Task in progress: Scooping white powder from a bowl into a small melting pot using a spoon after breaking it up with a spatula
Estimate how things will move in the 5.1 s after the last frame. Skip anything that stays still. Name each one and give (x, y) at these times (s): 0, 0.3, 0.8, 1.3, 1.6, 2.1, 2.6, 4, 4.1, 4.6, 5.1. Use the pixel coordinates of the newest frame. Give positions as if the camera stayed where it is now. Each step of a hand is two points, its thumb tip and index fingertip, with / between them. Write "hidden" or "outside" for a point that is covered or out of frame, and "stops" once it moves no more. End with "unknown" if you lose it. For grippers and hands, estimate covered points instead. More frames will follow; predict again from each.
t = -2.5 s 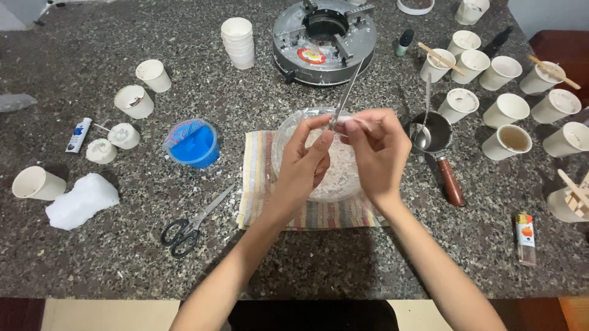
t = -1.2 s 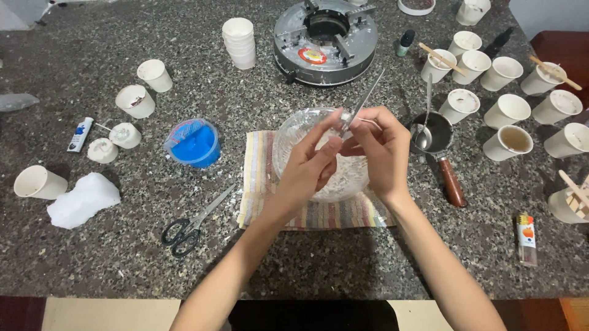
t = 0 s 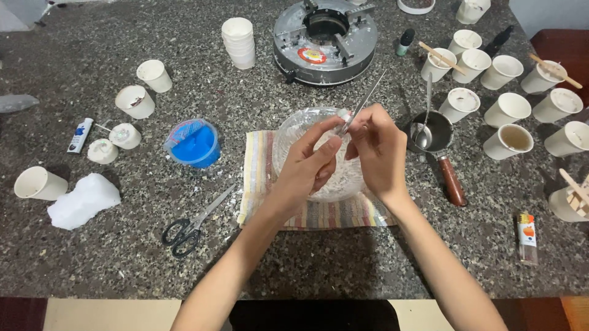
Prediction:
yellow-handled knife: (341, 132) (341, 131) (343, 133) (340, 130) (337, 130) (325, 136) (336, 129) (307, 127) (304, 125) (308, 135) (322, 130)
small white candle stub with wick: (347, 118) (345, 118) (348, 118) (339, 123) (337, 127) (335, 121) (347, 119) (345, 116) (340, 124) (327, 120) (335, 121)
left hand: (336, 138)/(345, 123) (334, 136)/(343, 125) (335, 136)/(346, 126) (334, 137)/(342, 125) (332, 134)/(335, 131) (321, 123)/(333, 126) (332, 132)/(341, 121) (306, 118)/(317, 102) (303, 119)/(314, 102) (310, 124)/(324, 122) (321, 129)/(330, 112)
right hand: (350, 118)/(349, 130) (349, 122)/(345, 128) (349, 119)/(352, 131) (352, 126)/(341, 133) (349, 133)/(340, 140) (341, 123)/(339, 131) (350, 117)/(352, 118) (358, 124)/(351, 118) (357, 131)/(346, 127) (332, 122)/(336, 119) (336, 129)/(337, 123)

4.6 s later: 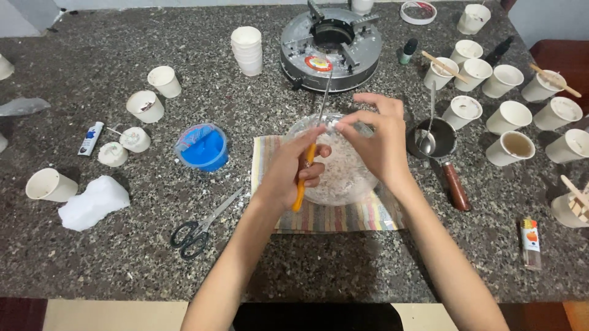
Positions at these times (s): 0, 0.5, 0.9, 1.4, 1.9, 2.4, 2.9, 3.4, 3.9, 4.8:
yellow-handled knife: (314, 139) (327, 134) (338, 140) (334, 140) (343, 139) (341, 137) (337, 134) (334, 139) (348, 143) (347, 144)
small white candle stub with wick: (332, 124) (340, 125) (351, 128) (351, 130) (353, 120) (352, 123) (342, 119) (340, 128) (351, 120) (351, 124)
left hand: (316, 128)/(329, 126) (327, 132)/(336, 116) (336, 140)/(346, 128) (331, 136)/(342, 143) (343, 143)/(349, 116) (338, 143)/(347, 128) (335, 138)/(340, 121) (330, 134)/(341, 131) (346, 147)/(349, 124) (347, 147)/(352, 131)
right hand: (336, 126)/(341, 124) (341, 133)/(343, 127) (352, 130)/(343, 116) (353, 124)/(342, 119) (361, 122)/(352, 116) (360, 118)/(354, 122) (353, 126)/(345, 128) (350, 129)/(344, 139) (354, 126)/(347, 139) (360, 134)/(353, 144)

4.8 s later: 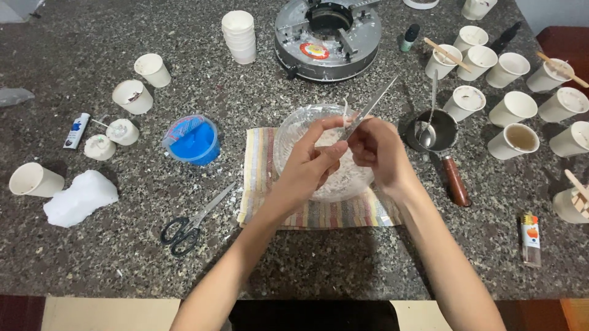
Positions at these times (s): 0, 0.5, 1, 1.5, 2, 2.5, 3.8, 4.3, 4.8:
small white candle stub with wick: (347, 117) (350, 119) (352, 109) (358, 117) (349, 125) (359, 120) (361, 129) stops
left hand: (343, 141)/(348, 124) (342, 140)/(347, 121) (344, 141)/(356, 112) (346, 143)/(355, 111) (343, 142)/(350, 123) (359, 142)/(366, 102) (351, 143)/(363, 119) (348, 143)/(360, 111) (349, 140)/(358, 119)
right hand: (357, 127)/(350, 137) (363, 126)/(354, 132) (363, 123)/(349, 124) (370, 128)/(362, 128) (359, 134)/(352, 137) (370, 128)/(353, 128) (376, 126)/(369, 137) (376, 134)/(361, 137) (362, 125)/(363, 138)

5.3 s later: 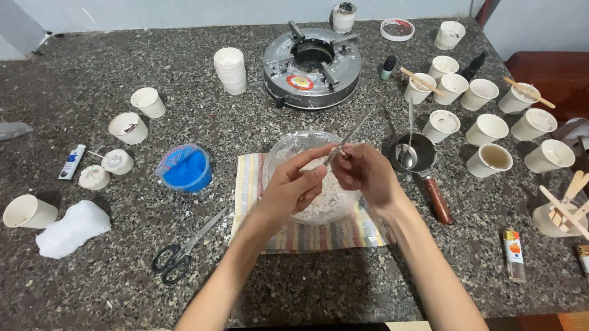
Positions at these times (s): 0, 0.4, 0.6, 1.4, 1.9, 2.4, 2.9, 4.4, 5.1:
right hand: (348, 149)/(350, 161) (342, 152)/(344, 163) (341, 151)/(341, 162) (355, 148)/(352, 157) (354, 145)/(354, 161) (351, 148)/(358, 159) (354, 149)/(358, 153) (346, 141)/(339, 153) (345, 146)/(343, 159)

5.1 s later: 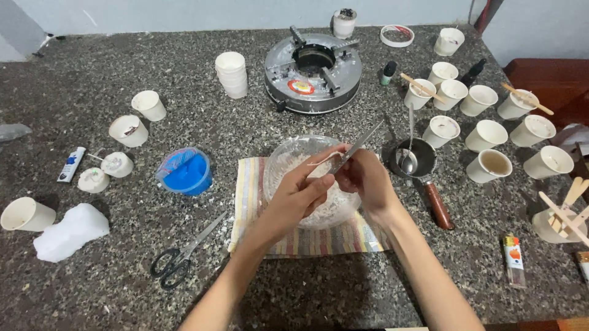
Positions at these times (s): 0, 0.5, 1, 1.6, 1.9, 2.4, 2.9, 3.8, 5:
yellow-handled knife: (332, 171) (328, 166) (325, 163) (315, 166) (317, 169) (302, 193) (304, 183) (267, 189) (254, 231)
small white candle stub with wick: (332, 156) (334, 152) (335, 148) (322, 135) (333, 137) (328, 159) (330, 151) (328, 158) (325, 158)
left hand: (334, 174)/(343, 146) (324, 171)/(332, 153) (319, 163)/(332, 149) (315, 160)/(325, 148) (317, 165)/(324, 148) (315, 176)/(292, 137) (314, 183)/(320, 155) (281, 195)/(289, 192) (258, 225)/(256, 188)
right hand: (347, 151)/(344, 164) (344, 153)/(354, 166) (344, 147)/(346, 162) (337, 147)/(332, 155) (339, 151)/(338, 150) (335, 161)/(332, 150) (332, 154)/(340, 140) (330, 155)/(334, 152) (331, 157)/(332, 155)

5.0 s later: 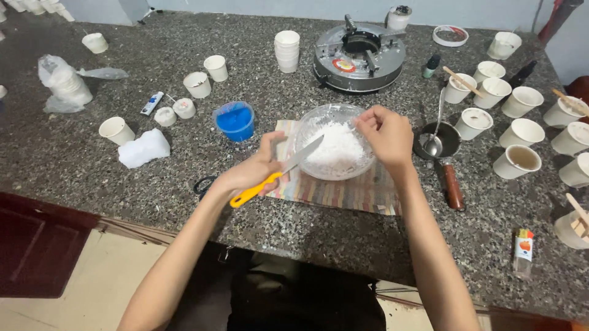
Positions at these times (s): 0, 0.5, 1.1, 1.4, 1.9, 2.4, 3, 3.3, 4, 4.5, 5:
yellow-handled knife: (279, 172) (245, 174) (289, 158) (293, 160) (300, 161) (246, 191) (241, 168) (277, 162) (290, 154) (301, 147) (301, 147)
small white candle stub with wick: (352, 126) (353, 128) (356, 129) (356, 129) (354, 129) (356, 129) (356, 123) (356, 110) (345, 123) (363, 107) hidden
left hand: (283, 166)/(287, 137) (248, 165)/(249, 131) (292, 162)/(272, 128) (286, 160)/(276, 129) (294, 161)/(279, 128) (241, 191)/(236, 157) (245, 174)/(231, 141) (284, 156)/(271, 125) (340, 119)/(335, 120) (355, 102)/(352, 100) (354, 114)/(347, 119)
right hand: (357, 125)/(359, 125) (360, 125)/(360, 124) (359, 123)/(361, 123) (359, 125)/(362, 125) (359, 125)/(362, 125) (360, 124)/(362, 124) (369, 116)/(372, 112) (364, 116)/(368, 106) (353, 125)/(355, 119) (371, 114)/(371, 108) (429, 98)/(436, 90)

